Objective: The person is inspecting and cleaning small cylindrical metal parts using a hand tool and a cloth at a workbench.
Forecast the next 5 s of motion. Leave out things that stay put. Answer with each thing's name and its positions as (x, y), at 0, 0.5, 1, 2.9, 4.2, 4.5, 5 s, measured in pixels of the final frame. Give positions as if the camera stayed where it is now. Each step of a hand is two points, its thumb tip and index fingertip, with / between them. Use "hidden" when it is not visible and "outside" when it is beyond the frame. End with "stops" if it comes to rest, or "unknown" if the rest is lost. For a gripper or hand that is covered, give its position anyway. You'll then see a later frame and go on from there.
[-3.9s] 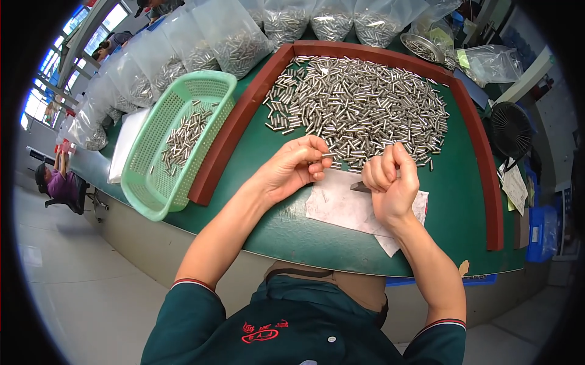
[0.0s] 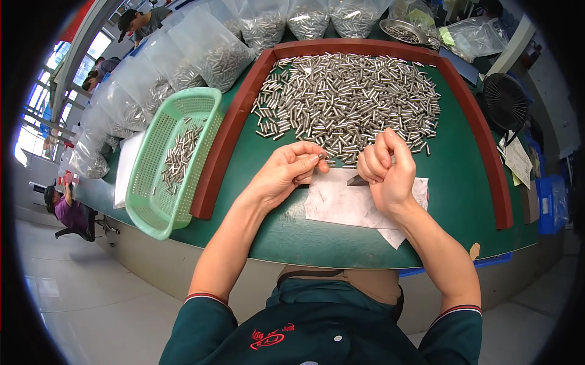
small steel pin: hidden hidden hidden (305, 143) (339, 188) stops
left hand: (316, 156)/(321, 155) (314, 150)/(322, 156) (289, 128)/(301, 146) (302, 138)/(310, 141) (332, 189)/(328, 186) stops

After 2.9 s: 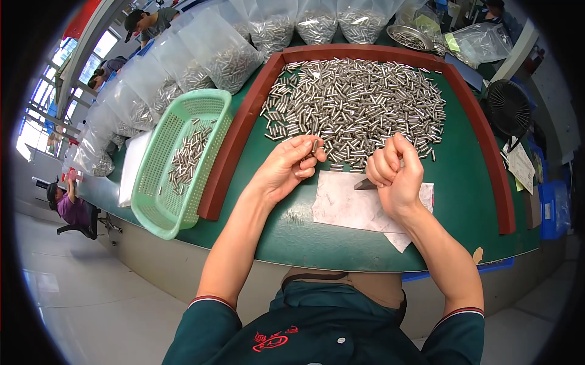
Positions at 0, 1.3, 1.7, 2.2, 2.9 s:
small steel pin: (314, 146) (347, 191) (346, 191) (347, 191) (317, 141)
left hand: (312, 142)/(320, 144) (340, 192)/(336, 189) (341, 192)/(337, 189) (341, 192)/(337, 190) (311, 140)/(314, 144)
right hand: (397, 135)/(397, 165) (390, 143)/(390, 179) unknown

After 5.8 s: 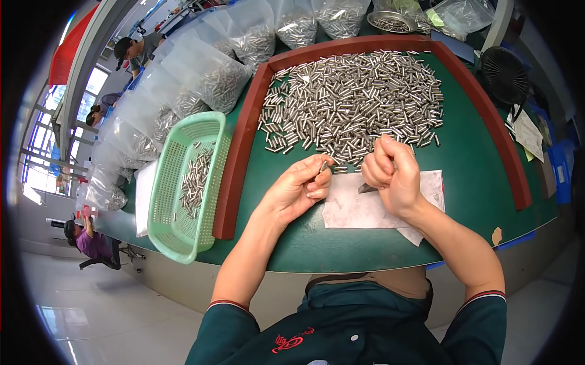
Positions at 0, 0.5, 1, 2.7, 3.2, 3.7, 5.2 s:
left hand: (319, 160)/(328, 164) (318, 159)/(329, 162) (316, 158)/(327, 160) (317, 160)/(317, 163) (321, 164)/(326, 161) (315, 152)/(327, 161) (324, 160)/(332, 160)

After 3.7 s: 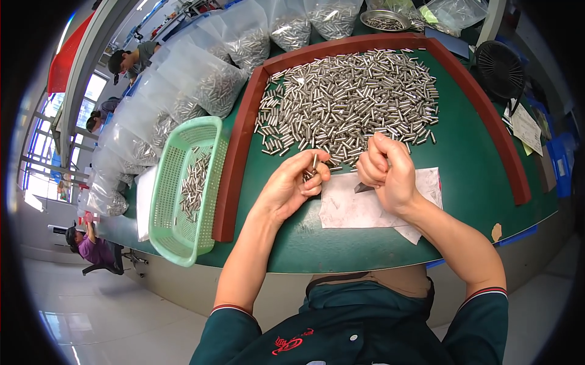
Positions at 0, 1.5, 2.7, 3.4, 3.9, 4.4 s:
small steel pin: hidden (325, 164) (348, 190) (349, 190) (342, 175) (311, 158)
left hand: (309, 154)/(322, 163) (318, 161)/(327, 161) (343, 193)/(336, 191) (343, 193)/(336, 192) (334, 176)/(331, 178) (303, 152)/(313, 152)

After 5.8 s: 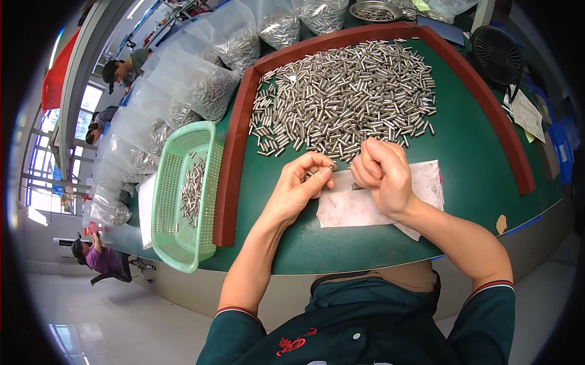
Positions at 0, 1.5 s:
small steel pin: (331, 168) (344, 181)
left hand: (329, 171)/(330, 170) (337, 181)/(331, 183)

